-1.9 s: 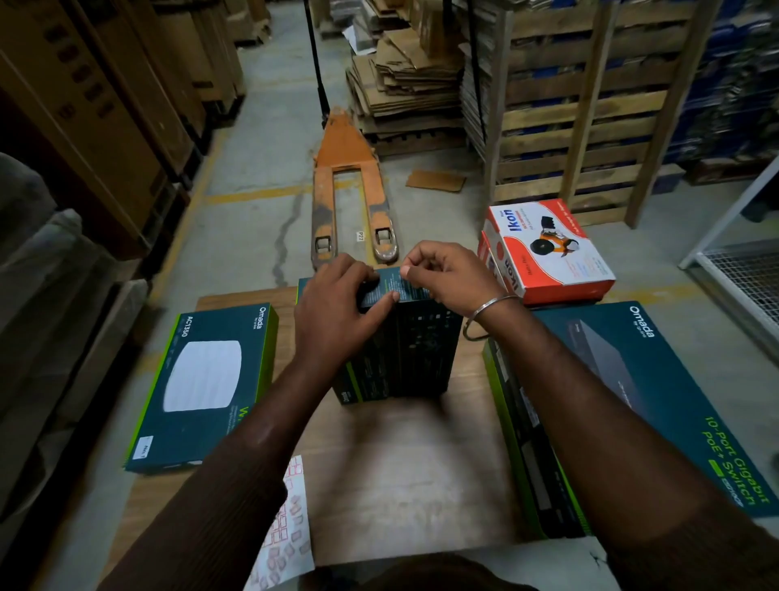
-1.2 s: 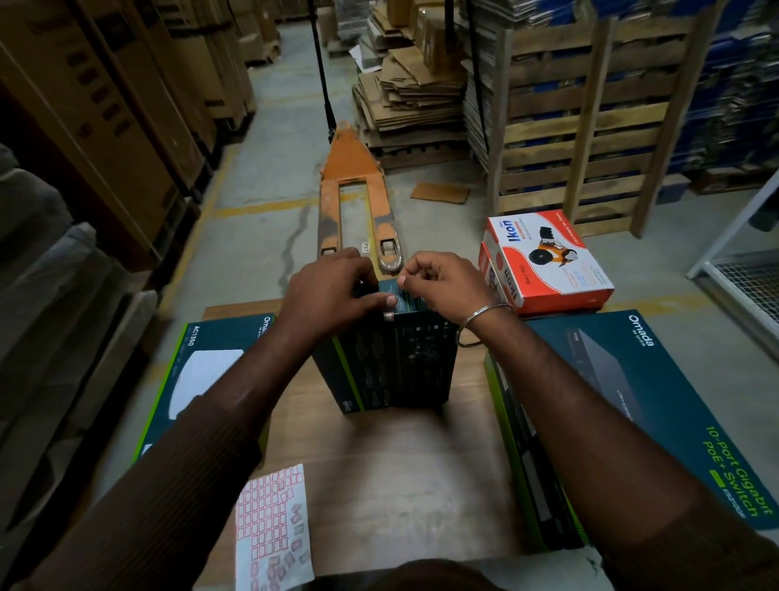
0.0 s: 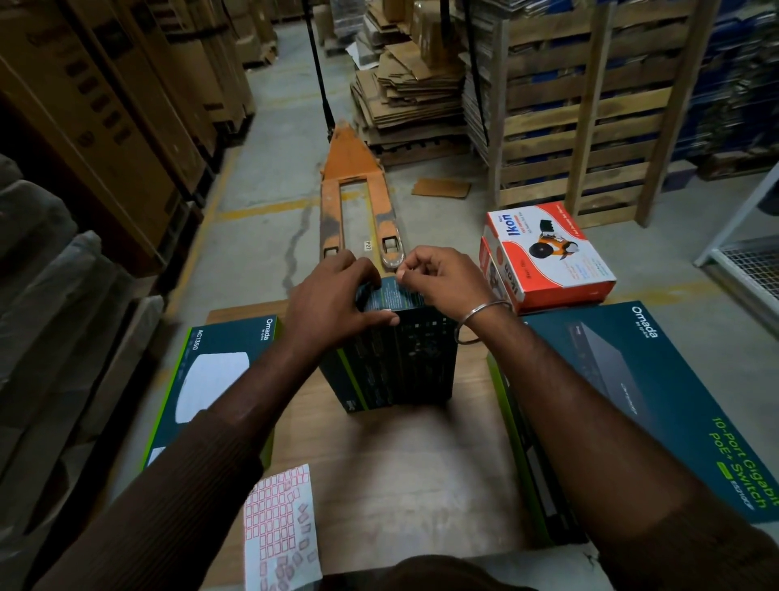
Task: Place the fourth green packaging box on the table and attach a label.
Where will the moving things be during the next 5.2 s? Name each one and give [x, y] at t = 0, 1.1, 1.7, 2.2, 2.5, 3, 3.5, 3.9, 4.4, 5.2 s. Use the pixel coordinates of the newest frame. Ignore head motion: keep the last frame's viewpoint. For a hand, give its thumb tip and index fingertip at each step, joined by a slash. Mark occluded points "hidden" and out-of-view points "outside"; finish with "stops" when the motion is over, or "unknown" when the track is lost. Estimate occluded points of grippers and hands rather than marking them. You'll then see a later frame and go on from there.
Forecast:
green Omada AC1350 box: [389, 349] [377, 344] [357, 379] [390, 392] [391, 400] [391, 407] [400, 403] [400, 412] [389, 405] [440, 308]
left hand: [399, 319]/[373, 283] [382, 330]/[387, 291] [296, 398]/[306, 346] [305, 441]/[320, 400] [329, 478]/[338, 442] [420, 481]/[403, 441] [363, 474]/[356, 436] [350, 473]/[336, 433] [366, 479]/[335, 456] [365, 430]/[327, 377]
right hand: [401, 272]/[403, 277] [439, 388]/[454, 333] [436, 416]/[425, 359] [441, 451]/[416, 413] [422, 450]/[412, 413] [416, 391]/[408, 349] [426, 420]/[438, 372] [427, 480]/[438, 426] [411, 483]/[429, 429] [454, 426]/[489, 366]

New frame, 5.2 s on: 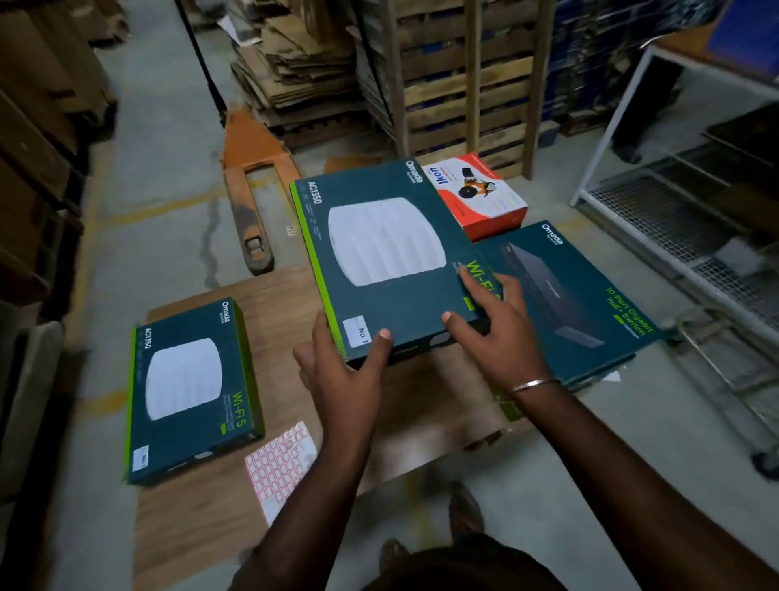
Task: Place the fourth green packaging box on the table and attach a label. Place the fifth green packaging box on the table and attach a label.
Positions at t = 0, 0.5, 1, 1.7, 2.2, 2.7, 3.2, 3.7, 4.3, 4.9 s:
green Omada AC1350 box: [392, 258] [541, 264] [542, 287] stops
green Omada AC1350 box: [190, 388] [190, 388] [190, 388] [190, 388] [190, 388] [190, 388] [190, 388] [190, 384] [204, 376] [335, 329]
sheet of red and white labels: [282, 469] [282, 469] [282, 469] [282, 469] [282, 469] [282, 469] [282, 469] [293, 481] [303, 478] [303, 478]
left hand: [381, 332]/[330, 308] [571, 349]/[507, 296] [599, 365]/[542, 323] [600, 353]/[540, 307] [598, 360]/[537, 311] [592, 359]/[535, 309] [442, 364]/[436, 350] [189, 456]/[166, 447] [170, 430]/[162, 439] [315, 376]/[302, 377]
right hand: [447, 315]/[461, 268] [637, 320]/[640, 275] [634, 333]/[632, 293] [646, 324]/[641, 285] [641, 326]/[637, 283] [646, 323]/[638, 286] [468, 345]/[449, 342] [276, 448]/[277, 422] [221, 427]/[233, 396] [369, 366]/[382, 339]

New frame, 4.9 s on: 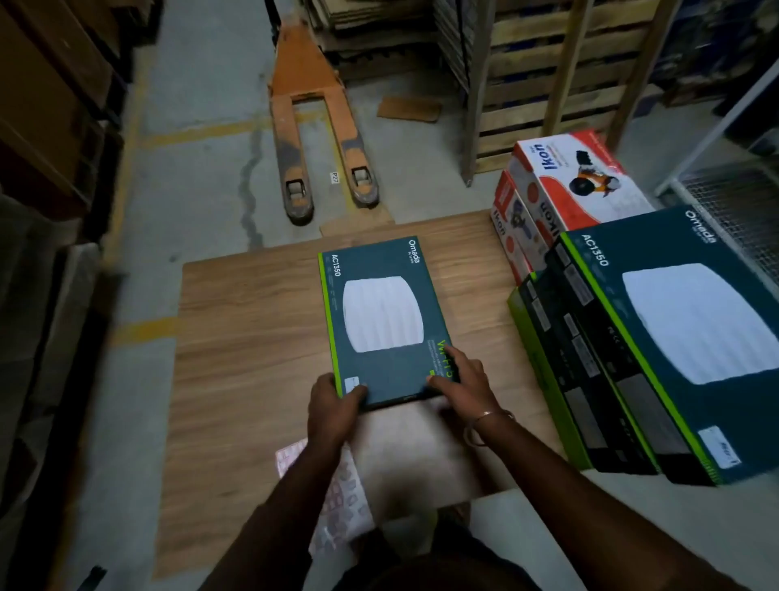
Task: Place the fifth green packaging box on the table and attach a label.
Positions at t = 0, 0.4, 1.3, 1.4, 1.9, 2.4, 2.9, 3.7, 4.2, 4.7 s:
green Omada AC1350 box: [386, 322] [412, 347] [404, 283] [403, 265] [400, 285] [394, 276] [401, 298] [433, 319] [441, 307] [446, 297]
left hand: [365, 388]/[348, 381] [383, 396]/[364, 386] [395, 282]/[319, 230] [391, 273]/[306, 220] [379, 299]/[300, 244] [404, 305]/[324, 251] [401, 257]/[401, 248] [411, 319]/[360, 301] [387, 222]/[379, 227] [394, 220]/[366, 213]
right hand: [427, 385]/[443, 351] [461, 393]/[473, 354] [438, 265]/[485, 207] [441, 264]/[495, 201] [443, 301]/[493, 229] [456, 241]/[474, 189] [434, 392]/[435, 314] [485, 228]/[479, 207] [499, 244]/[519, 204] [512, 233]/[525, 195]

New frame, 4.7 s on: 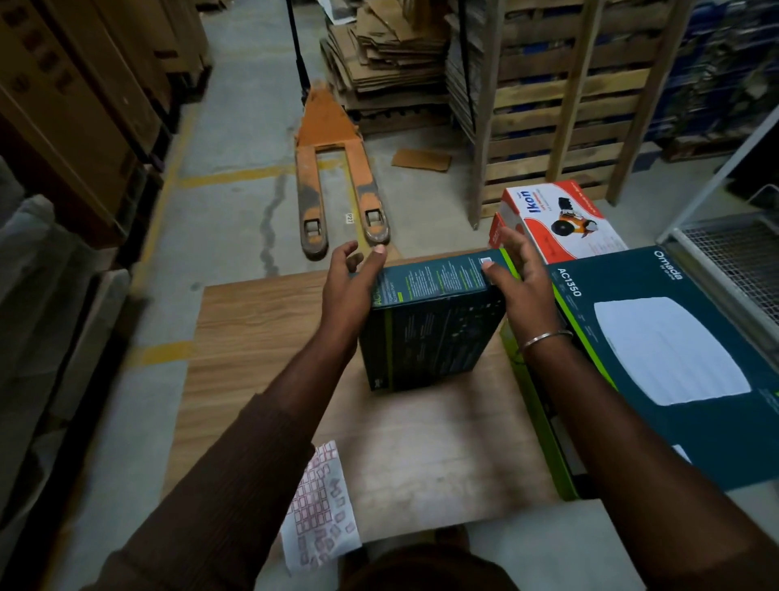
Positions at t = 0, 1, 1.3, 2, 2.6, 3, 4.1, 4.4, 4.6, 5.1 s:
sheet of red and white labels: [319, 508] [307, 504] [312, 501] [312, 512] [297, 509] [278, 503] [264, 498] [263, 494] [274, 499] [275, 502]
left hand: [383, 246]/[363, 241] [255, 517]/[256, 497] [276, 582]/outside [298, 544]/[298, 554] [276, 503]/[287, 507] [260, 490]/[275, 488] [257, 492]/[261, 490] [255, 492]/[260, 491] [255, 496]/[253, 493] [260, 501]/[248, 456]
right hand: [484, 260]/[497, 229] [346, 510]/[333, 494] [320, 571]/[317, 528] [314, 565]/[316, 527] [284, 495]/[278, 488] [275, 488]/[269, 483] [266, 491]/[263, 485] [272, 486]/[268, 482] [272, 487]/[268, 485] [275, 479]/[272, 481]

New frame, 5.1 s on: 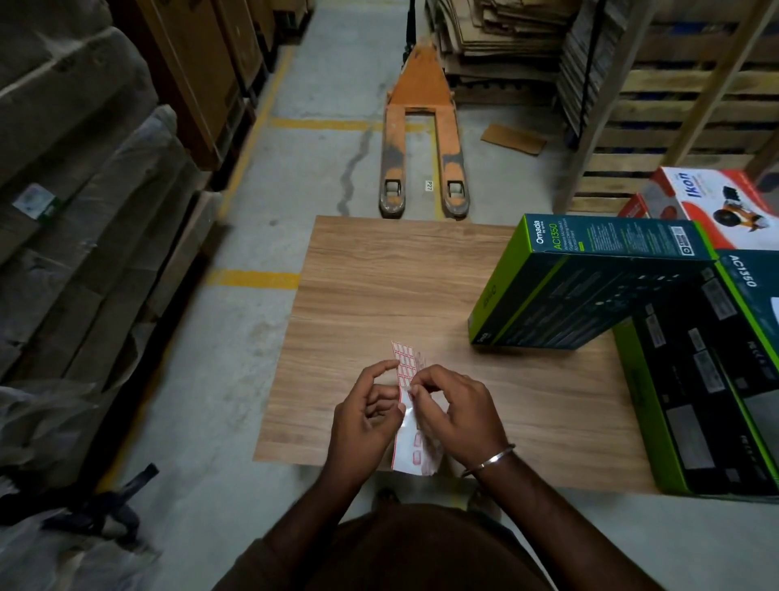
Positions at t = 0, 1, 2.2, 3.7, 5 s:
green Omada AC1350 box: [579, 280] [579, 280] [602, 286] [594, 283] [584, 281]
sheet of red and white labels: [413, 411] [409, 401] [476, 410] stops
small red and white label: [410, 391] [447, 412] [612, 368] [650, 262] [627, 250]
left hand: [399, 406]/[396, 363] [380, 421]/[381, 402] [624, 268]/[630, 214] [629, 261]/[614, 229] [624, 253]/[615, 218]
right hand: [419, 389]/[416, 390] [454, 412]/[449, 411] [619, 367]/[623, 364] [668, 265]/[661, 261] [637, 250]/[638, 245]

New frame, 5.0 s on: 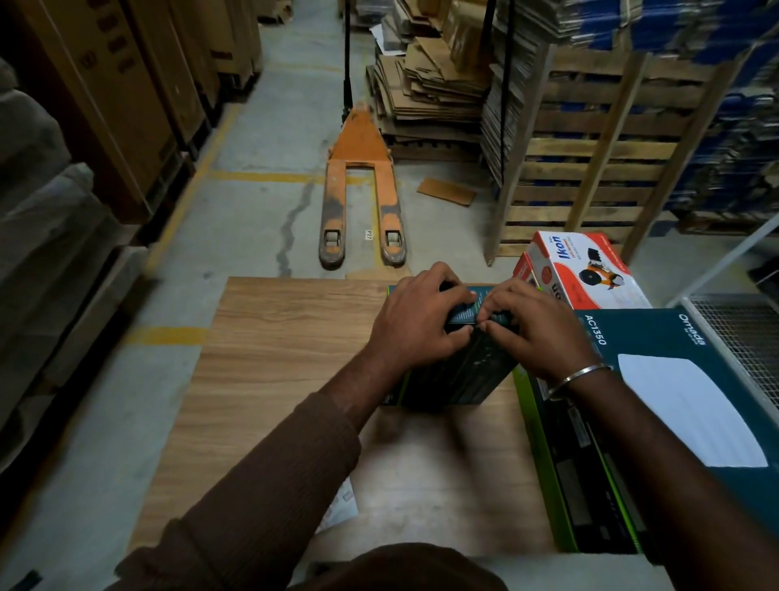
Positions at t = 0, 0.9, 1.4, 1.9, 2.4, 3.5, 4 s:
small red and white label: [476, 324] [477, 322] [481, 319] [479, 317] [472, 309] stops
right hand: [484, 323]/[484, 319] [486, 321]/[479, 314] [482, 317]/[485, 303] [480, 313]/[488, 300] [471, 304]/[487, 294] [471, 315]/[481, 288] [470, 306]/[484, 287]

